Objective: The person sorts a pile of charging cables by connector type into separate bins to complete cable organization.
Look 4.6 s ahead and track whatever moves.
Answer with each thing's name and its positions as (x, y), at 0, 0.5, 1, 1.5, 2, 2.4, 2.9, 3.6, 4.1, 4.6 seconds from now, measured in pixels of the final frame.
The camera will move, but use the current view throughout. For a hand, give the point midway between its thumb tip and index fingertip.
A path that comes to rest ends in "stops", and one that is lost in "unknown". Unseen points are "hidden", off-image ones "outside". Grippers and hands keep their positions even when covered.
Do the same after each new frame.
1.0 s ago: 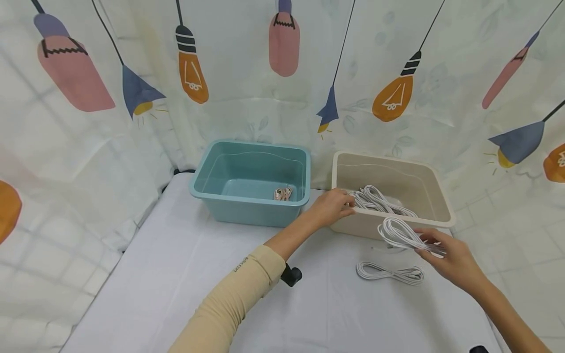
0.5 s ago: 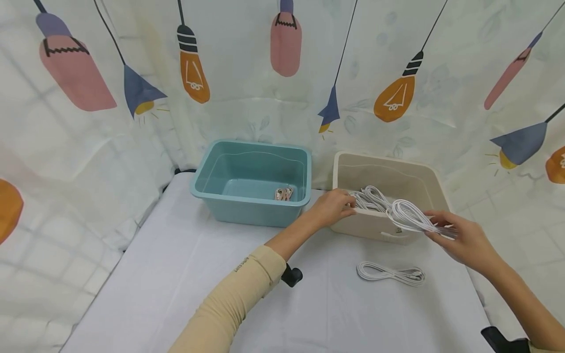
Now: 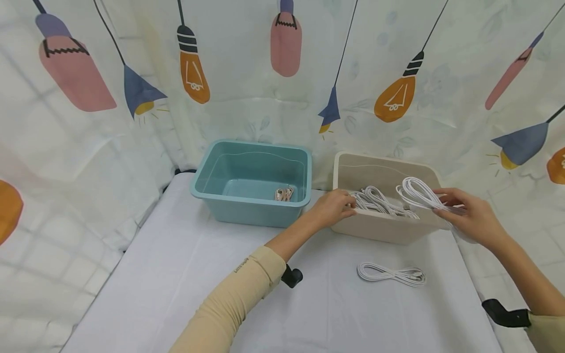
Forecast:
coiled white charging cable: (426, 197) (423, 182) (416, 172) (413, 165) (382, 203) stops
right hand: (431, 204) (425, 186) (417, 174) (414, 166) (411, 171) (410, 187) (407, 223) (388, 257) (380, 272) (378, 278)

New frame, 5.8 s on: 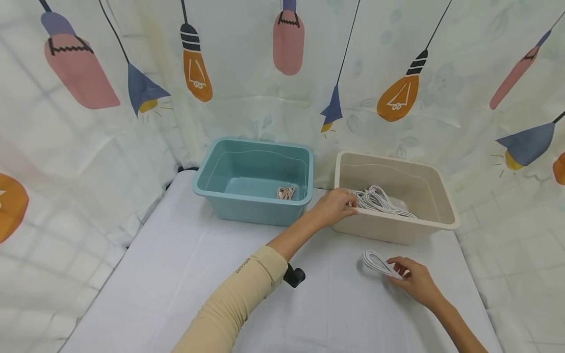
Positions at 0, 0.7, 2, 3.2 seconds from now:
coiled white charging cable: (388, 269) (393, 260) (413, 235) (399, 184)
right hand: (382, 274) (386, 266) (408, 239) (392, 187)

